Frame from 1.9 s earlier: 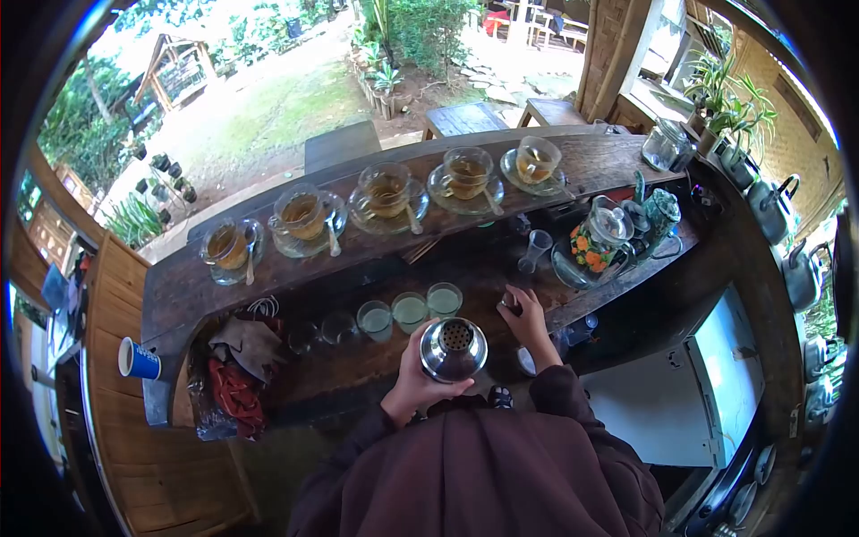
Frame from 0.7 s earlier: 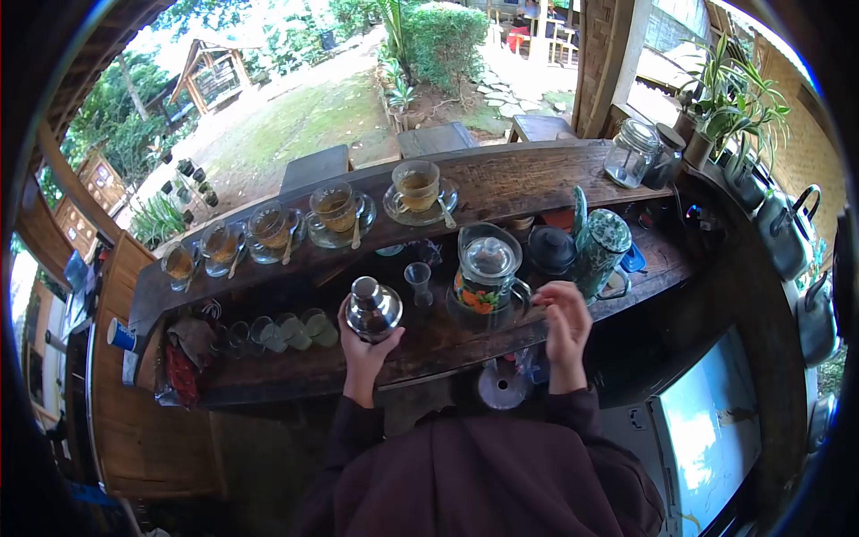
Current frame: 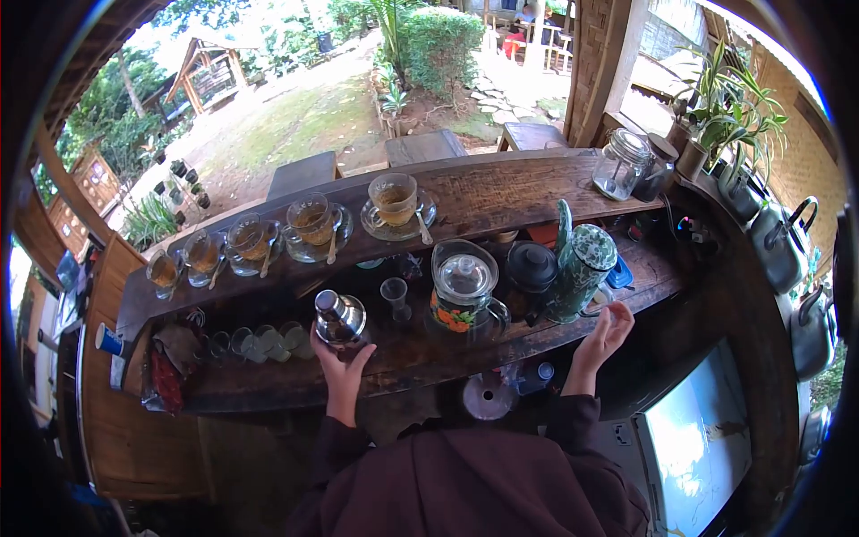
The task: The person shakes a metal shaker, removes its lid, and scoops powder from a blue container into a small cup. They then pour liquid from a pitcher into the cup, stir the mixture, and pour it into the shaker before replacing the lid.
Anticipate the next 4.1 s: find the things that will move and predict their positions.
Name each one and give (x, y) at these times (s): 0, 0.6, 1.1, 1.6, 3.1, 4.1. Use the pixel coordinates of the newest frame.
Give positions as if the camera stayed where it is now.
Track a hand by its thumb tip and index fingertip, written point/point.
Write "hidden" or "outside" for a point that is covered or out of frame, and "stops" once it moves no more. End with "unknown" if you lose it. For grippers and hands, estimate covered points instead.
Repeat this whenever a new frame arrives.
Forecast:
clear measuring jigger: (396, 297) (396, 297) (394, 297) (398, 309) (396, 373) (387, 376)
green marbled teapot: (582, 268) (583, 265) (591, 275) (618, 317) (517, 364) (508, 365)
left hand: (373, 349)/(325, 321) (421, 336)/(384, 314) (409, 308)/(382, 294) (416, 314)/(400, 300) (411, 386)/(406, 357) (405, 389)/(397, 359)
right hand: (606, 310)/(615, 301) (610, 287)/(599, 303) (624, 297)/(614, 317) (666, 339)/(656, 365) (597, 347)/(599, 350) (581, 352)/(583, 356)

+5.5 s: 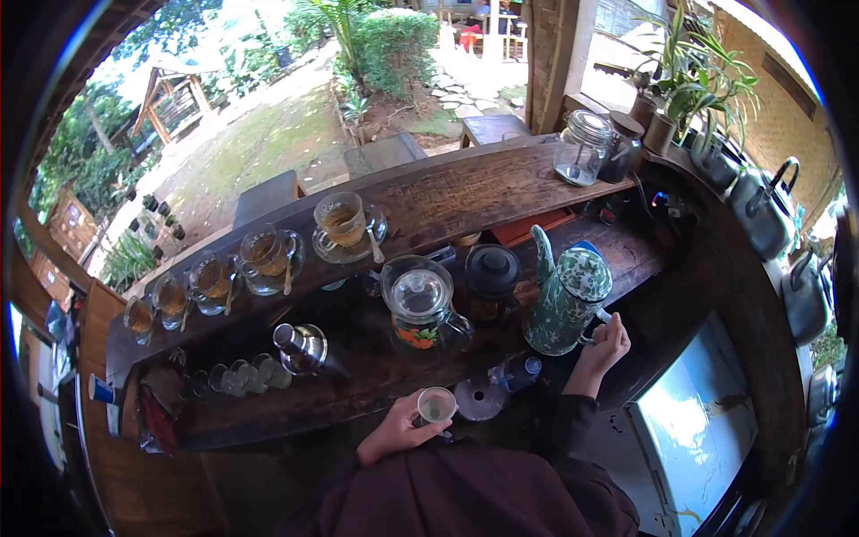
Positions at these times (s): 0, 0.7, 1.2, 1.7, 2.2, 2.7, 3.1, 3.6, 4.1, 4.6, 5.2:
clear measuring jigger: (436, 407) (418, 401) (416, 407) (339, 430) (244, 426) (229, 413) (224, 392) (220, 392) (207, 385) (206, 380) (273, 428)
green marbled teapot: (569, 295) (553, 270) stops
left hand: (446, 425)/(449, 401) (431, 415)/(433, 392) (422, 422)/(423, 399) (340, 450)/(344, 420) (251, 443)/(245, 416) (228, 436)/(215, 402) (223, 435)/(215, 402) (223, 433)/(212, 399) (216, 428)/(209, 395) (211, 424)/(205, 392) (264, 438)/(270, 422)
right hand: (618, 315)/(608, 335) (596, 291)/(585, 302) (593, 295)/(585, 284) (607, 330)/(608, 321) (242, 453)/(231, 418) (226, 430)/(224, 405) (223, 405)/(221, 384) (212, 401)/(217, 379) (202, 398)/(211, 381) (204, 394)/(205, 369) (267, 449)/(269, 413)

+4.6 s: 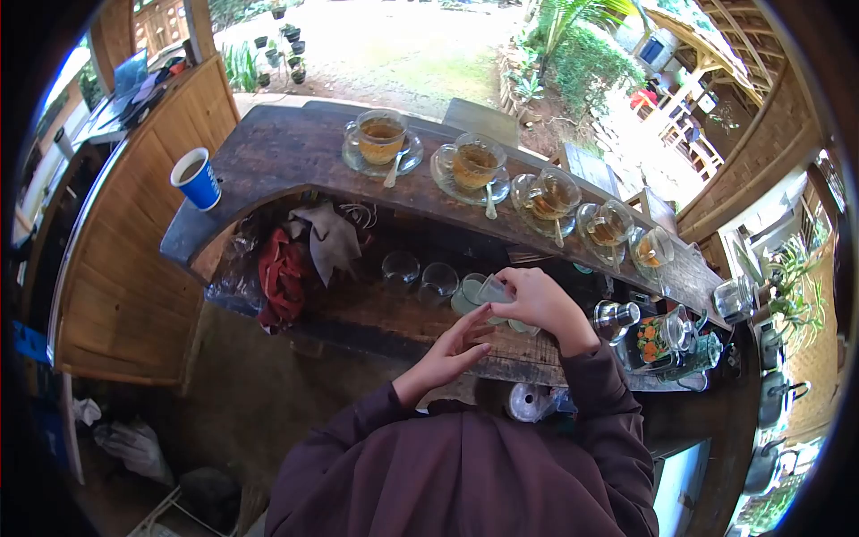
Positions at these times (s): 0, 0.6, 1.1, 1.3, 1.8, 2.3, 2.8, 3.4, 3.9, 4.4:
clear measuring jigger: (494, 291) (642, 387) (629, 336) (622, 329) stops
plastic powder container: hidden hidden hidden hidden hidden hidden hidden (702, 374) (729, 401) (639, 383)
blue container lid: (706, 364) (706, 364) (706, 364) (706, 364) (706, 364) (706, 364) (706, 364) (713, 368) (748, 398) (665, 378)
left hand: (488, 349)/(488, 305) (559, 387)/(573, 374) (595, 399)/(603, 391) (592, 399)/(600, 390) (586, 397)/(593, 389) (607, 396)/(612, 389) (617, 393)/(619, 384) (632, 390)/(633, 381) (613, 382)/(611, 382) (572, 361)/(565, 341)
right hand: (496, 309)/(500, 280) (633, 403)/(649, 374) (622, 341)/(635, 334) (616, 334)/(630, 327) (619, 353)/(637, 339) (725, 403)/(736, 404) (684, 367)/(707, 364) (702, 376)/(717, 376) (737, 415)/(757, 405) (650, 409)/(672, 369)

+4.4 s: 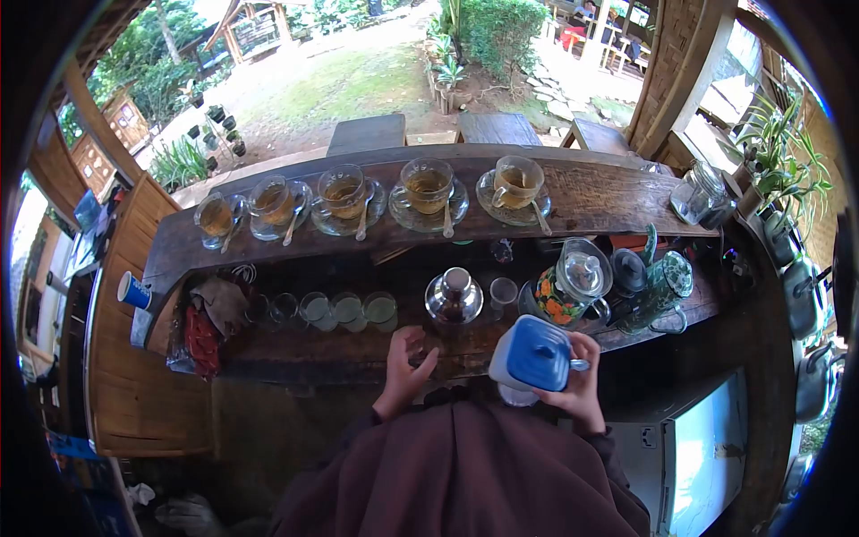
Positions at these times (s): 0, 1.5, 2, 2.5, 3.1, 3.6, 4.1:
steel shaker body: (452, 309) (432, 326) (422, 360) (429, 419) (446, 317) (446, 312) (447, 309)
steel shaker strainer lid: (454, 297) (439, 310) (443, 349) (460, 401) (581, 325) (530, 342) (396, 364)
small steel shaker cap: (456, 279) (446, 295) (463, 329) (492, 364) (610, 299) (560, 312) (399, 354)
plastic powder container: (519, 362) (483, 359) stops
blue container lid: (540, 353) (483, 352) stops
left hand: (434, 351)/(419, 332) (453, 348)/(424, 296) (448, 396)/(432, 310) (430, 448)/(483, 367) (461, 355)/(435, 294) (466, 344)/(424, 290) (420, 407)/(420, 392)
right hand: (539, 396)/(576, 330) (426, 346)/(424, 311) (428, 398)/(435, 364) (465, 460)/(473, 427) (619, 337)/(624, 288) (557, 354)/(567, 295) (390, 395)/(404, 327)

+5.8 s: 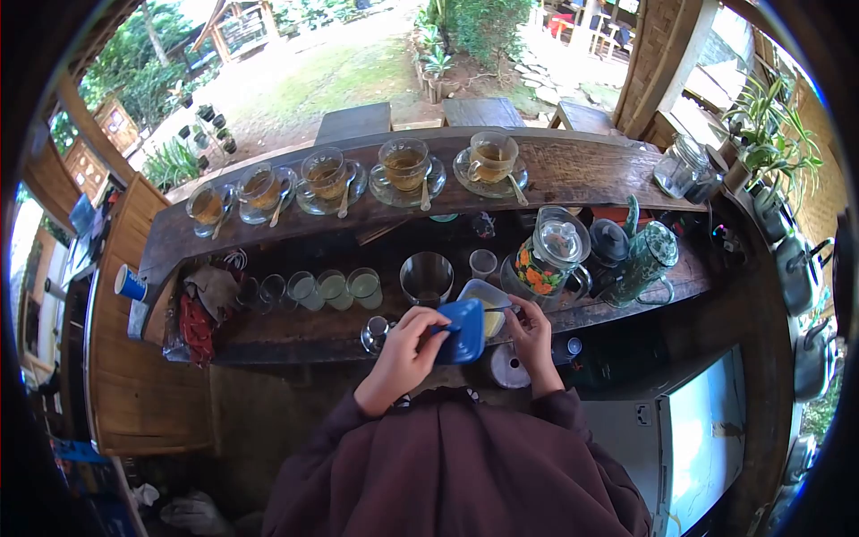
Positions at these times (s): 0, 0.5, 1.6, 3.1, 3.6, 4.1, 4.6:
blue container lid: (458, 332) (429, 346) (433, 331) (423, 334) (418, 338) (453, 342) (494, 308)
small metal spoon: (501, 309) (491, 303) (482, 321) (500, 293) (459, 269) (487, 319) (515, 319)
left hand: (440, 331)/(447, 322) (414, 356)/(428, 340) (420, 345)/(426, 344) (408, 344)/(428, 331) (406, 349)/(419, 341) (440, 335)/(449, 330) (485, 313)/(489, 302)
right hand: (508, 314)/(510, 300) (503, 303)/(499, 296) (495, 326)/(494, 318) (537, 290)/(532, 286) (494, 293)/(491, 282) (501, 312)/(506, 300) (514, 328)/(522, 302)

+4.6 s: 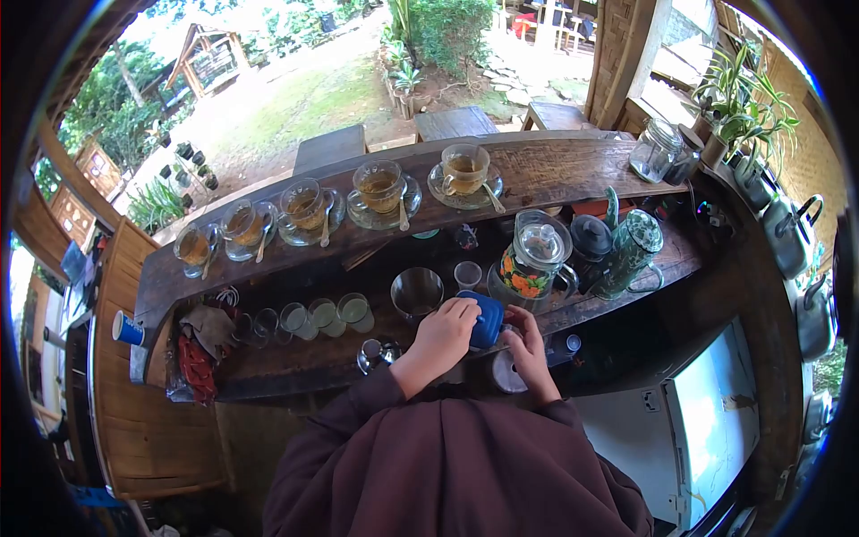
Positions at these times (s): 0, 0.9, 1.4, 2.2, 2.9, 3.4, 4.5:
plastic powder container: (483, 333) (502, 346) (646, 350) (649, 263) hidden hidden hidden
blue container lid: (482, 318) (503, 326) (665, 337) (657, 250) (662, 247) hidden hidden
small metal spoon: (506, 326) (527, 336) hidden hidden hidden hidden hidden
glass pitcher with orange print: (533, 260) (533, 260) (533, 260) (533, 260) (533, 257) (538, 264) (472, 322)
left hand: (474, 324)/(477, 313) (494, 335)/(501, 322) (504, 363)/(513, 353) (510, 354)/(519, 348) (499, 358)/(507, 352) (439, 383)/(446, 372) (451, 374)/(460, 331)
right hand: (506, 335)/(511, 308) (502, 364)/(522, 315) (645, 362)/(677, 345) (638, 268)/(666, 259) (576, 278)/(571, 277) (567, 276)/(562, 284) (512, 320)/(522, 335)

